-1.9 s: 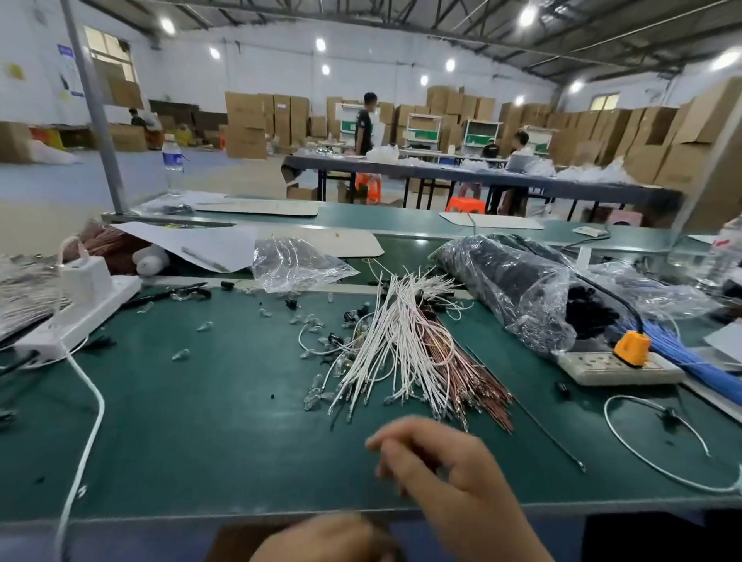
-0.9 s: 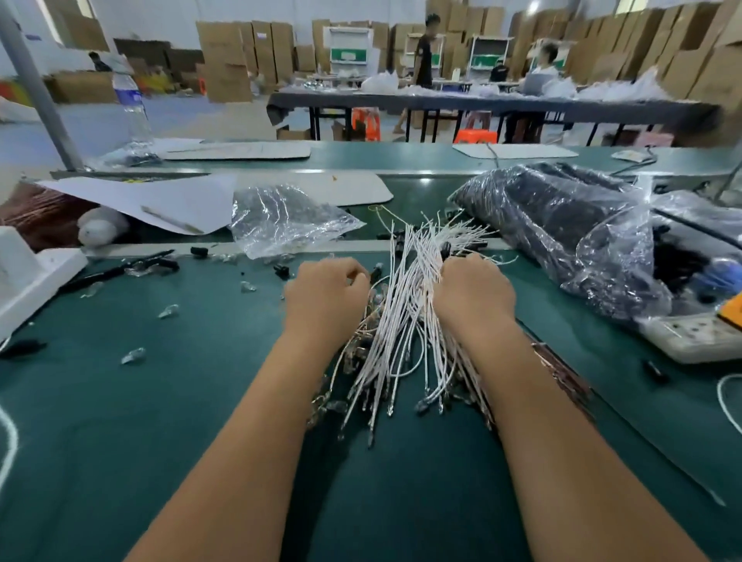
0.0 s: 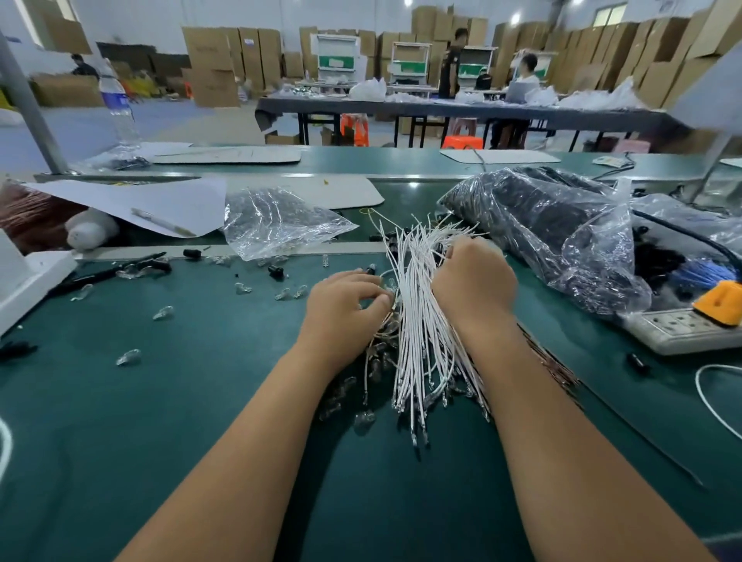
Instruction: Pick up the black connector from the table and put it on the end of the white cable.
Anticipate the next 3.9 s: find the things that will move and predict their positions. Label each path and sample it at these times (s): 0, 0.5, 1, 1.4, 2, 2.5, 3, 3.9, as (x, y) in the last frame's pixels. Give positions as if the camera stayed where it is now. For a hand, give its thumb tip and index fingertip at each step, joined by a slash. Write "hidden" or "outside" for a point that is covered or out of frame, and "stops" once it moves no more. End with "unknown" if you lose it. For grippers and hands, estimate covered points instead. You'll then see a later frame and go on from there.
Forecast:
small black connector: hidden hidden hidden hidden hidden (333, 265) (338, 264) (352, 279)
thin white cable: hidden (355, 248) (434, 277) (491, 297) (480, 297) (486, 299) (480, 296) (480, 298)
left hand: (384, 295)/(393, 293) (330, 253)/(341, 247) (333, 270)/(350, 258) (332, 264)/(336, 284) (370, 317)/(367, 312) (324, 268)/(322, 256) (332, 274)/(333, 255) (344, 288)/(342, 266)
right hand: (463, 266)/(453, 263) (384, 256)/(376, 255) (435, 253)/(422, 224) (418, 269)/(413, 281) (387, 263)/(381, 257) (375, 267)/(366, 260) (375, 271)/(365, 268) (369, 276)/(362, 262)

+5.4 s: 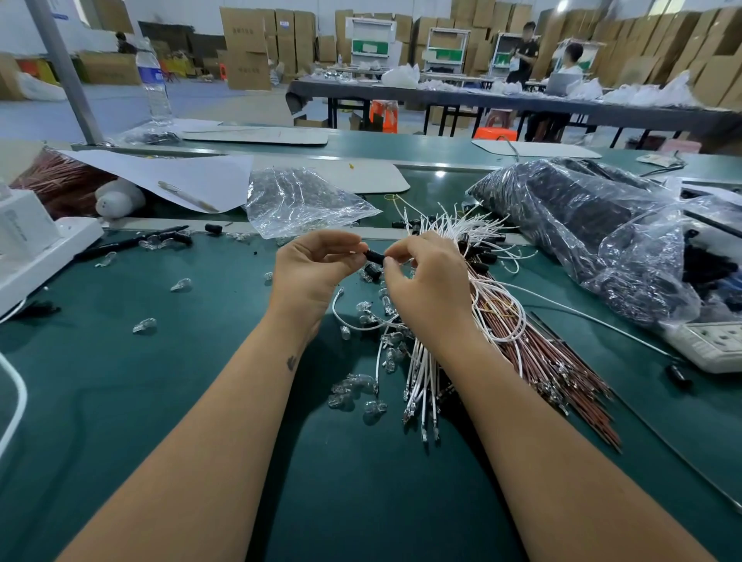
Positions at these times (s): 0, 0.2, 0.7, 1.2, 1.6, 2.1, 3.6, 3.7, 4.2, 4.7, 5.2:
small black connector: (374, 256) (378, 256) (374, 257) (396, 255) (402, 256) (401, 252) (373, 259) (367, 258) (362, 252) (363, 252) (369, 252)
thin white cable: (506, 284) (506, 283) (507, 285) (480, 281) (448, 269) (387, 248) (233, 300) (234, 302) (233, 305) (234, 298) (233, 296)
left hand: (363, 263)/(359, 243) (367, 266)/(362, 247) (363, 262)/(359, 243) (327, 251)/(325, 237) (285, 257)/(290, 224) (306, 247)/(321, 241) (321, 256)/(346, 251) (347, 255)/(361, 255) (346, 249)/(351, 253) (348, 250)/(352, 259) (355, 251)/(357, 257)
right hand: (390, 255)/(387, 256) (393, 255)/(392, 262) (407, 257)/(411, 266) (393, 255)/(396, 250) (402, 256)/(404, 248) (401, 253)/(404, 247) (370, 259)/(369, 258) (365, 261)/(365, 261) (376, 249)/(373, 251) (396, 242)/(379, 239) (388, 242)/(383, 244)

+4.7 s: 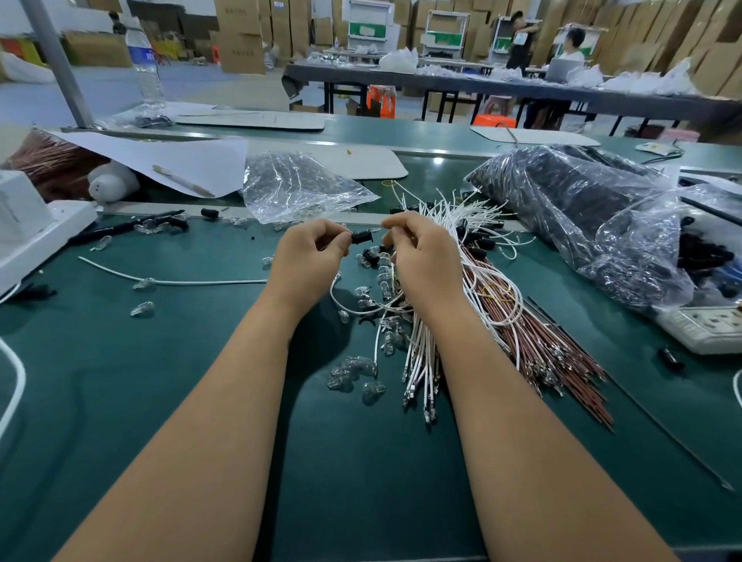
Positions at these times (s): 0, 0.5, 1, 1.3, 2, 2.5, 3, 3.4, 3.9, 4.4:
small black connector: (362, 236) (368, 236) (368, 238) (369, 237) (387, 241) (396, 260) (395, 259) (355, 241) (366, 251) (365, 248)
thin white cable: (232, 282) (232, 279) (234, 280) (233, 280) (243, 282) (234, 282) (239, 283) (209, 294) (211, 287) (209, 288)
thin brown cable: (620, 387) (620, 387) (620, 387) (620, 387) (620, 387) (606, 365) (537, 313) (480, 270) (460, 263) (450, 262)
left hand: (347, 234)/(350, 243) (354, 236)/(355, 242) (353, 238)/(355, 245) (359, 237)/(360, 242) (379, 241)/(378, 243) (389, 258)/(388, 260) (385, 257)/(385, 262) (343, 239)/(346, 245) (353, 244)/(356, 248) (353, 241)/(354, 245)
right hand: (394, 226)/(378, 223) (387, 226)/(381, 228) (380, 231)/(377, 233) (382, 226)/(376, 230) (426, 208)/(420, 213) (545, 322)/(572, 317) (557, 266)/(560, 267) (404, 243)/(395, 240) (399, 246)/(381, 248) (409, 253)/(380, 234)

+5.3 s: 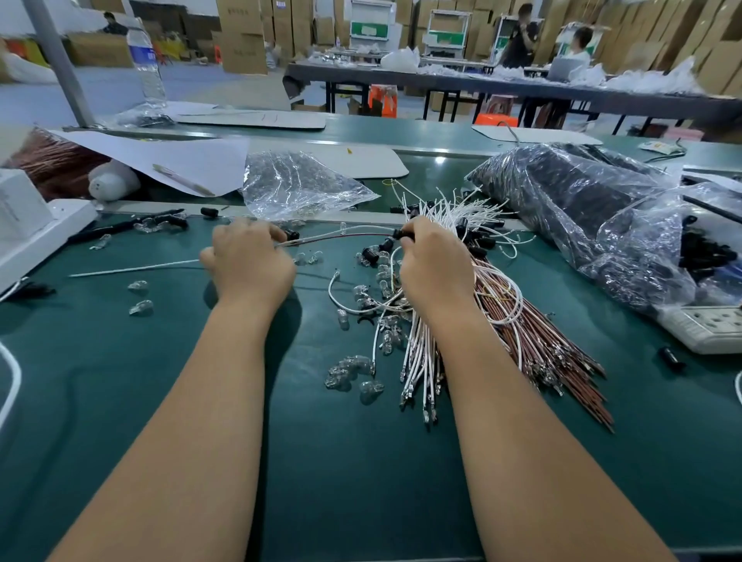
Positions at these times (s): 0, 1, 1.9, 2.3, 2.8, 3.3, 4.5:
small black connector: (401, 234) (362, 240) (367, 244) (366, 243) (368, 241) stops
thin white cable: (232, 254) (200, 266) (207, 268) (207, 268) (205, 272) (207, 274) (219, 266)
thin brown cable: (354, 233) (298, 260) (302, 264) (299, 266) (294, 271) (293, 272) (305, 270)
left hand: (273, 248)/(283, 233) (347, 246)/(351, 247) (356, 252)/(358, 255) (354, 250)/(359, 253) (355, 246)/(357, 251) (362, 244)/(360, 250) (365, 244)/(367, 245)
right hand: (408, 234)/(404, 234) (397, 251)/(378, 247) (389, 237)/(382, 236) (385, 240)/(379, 239) (386, 243)/(379, 238) (376, 236)/(379, 242) (373, 243)/(373, 239)

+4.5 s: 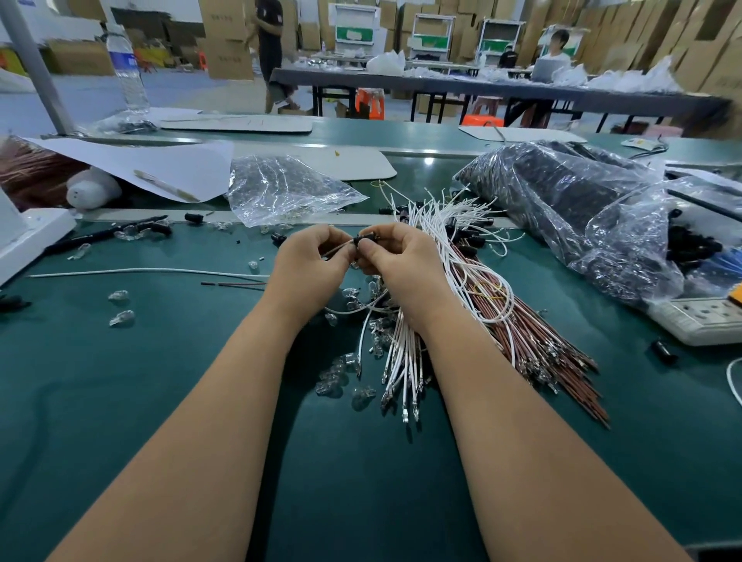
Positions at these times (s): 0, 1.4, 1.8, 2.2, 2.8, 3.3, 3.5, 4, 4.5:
small black connector: (358, 240) (361, 240) (362, 240) (359, 241) (354, 234) (353, 240) (353, 243) (336, 239) (339, 231)
thin white cable: (203, 272) (205, 281) (207, 282) (202, 282) (202, 284) (198, 282) (195, 280) (198, 260) (218, 250)
thin brown cable: (290, 273) (290, 277) (296, 278) (281, 282) (276, 285) (275, 282) (273, 282) (277, 258) (291, 254)
left hand: (352, 246)/(355, 247) (350, 248)/(355, 252) (348, 248)/(354, 253) (346, 248)/(352, 254) (351, 242)/(350, 246) (356, 247)/(351, 249) (356, 251)/(348, 253) (330, 247)/(337, 234) (343, 241)/(349, 235)
right hand: (360, 245)/(360, 241) (377, 231)/(378, 234) (390, 225)/(387, 228) (370, 237)/(371, 242) (355, 238)/(356, 234) (357, 240)/(356, 245) (357, 241)/(358, 249) (328, 253)/(336, 244) (332, 243)/(344, 245)

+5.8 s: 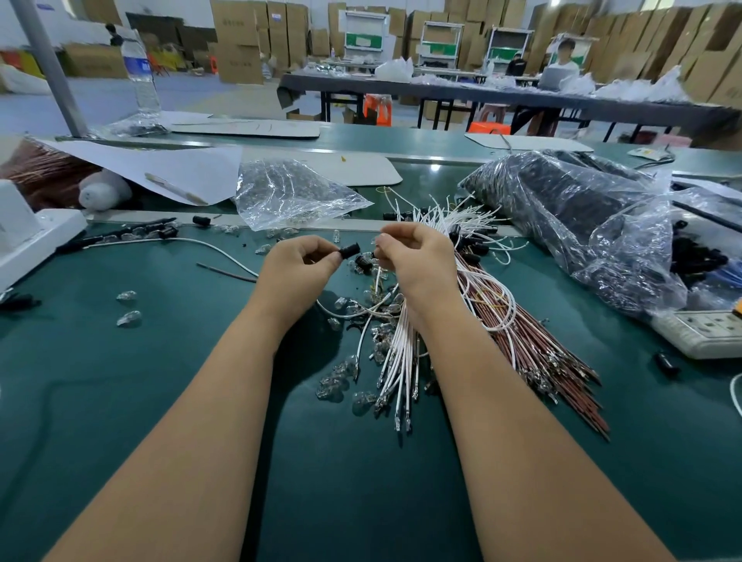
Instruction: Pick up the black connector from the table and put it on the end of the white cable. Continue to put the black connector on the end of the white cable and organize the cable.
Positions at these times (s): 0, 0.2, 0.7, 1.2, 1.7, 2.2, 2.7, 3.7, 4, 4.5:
small black connector: (349, 250) (351, 248) (360, 248) (362, 250) (361, 255) (362, 254) (364, 255) (398, 213) (426, 203) hidden
thin white cable: (220, 250) (220, 250) (225, 255) (224, 257) (227, 256) (229, 256) (232, 257) (259, 268) (212, 220) (61, 391)
thin brown cable: (269, 279) (271, 279) (280, 280) (284, 282) (282, 280) (286, 280) (290, 280) (341, 239) (322, 203) hidden
left hand: (340, 254)/(346, 260) (340, 251)/(348, 255) (347, 253)/(354, 255) (350, 254)/(350, 254) (351, 258)/(353, 255) (351, 259)/(356, 261) (353, 258)/(355, 261) (347, 234)/(359, 238) (291, 194)/(277, 215) (73, 283)/(56, 237)
right hand: (378, 236)/(380, 231) (378, 236)/(374, 230) (373, 233)/(378, 249) (375, 240)/(377, 248) (372, 247)/(377, 255) (372, 244)/(377, 252) (373, 243)/(381, 253) (406, 208)/(409, 209) (432, 203)/(438, 193) (364, 240)/(356, 232)

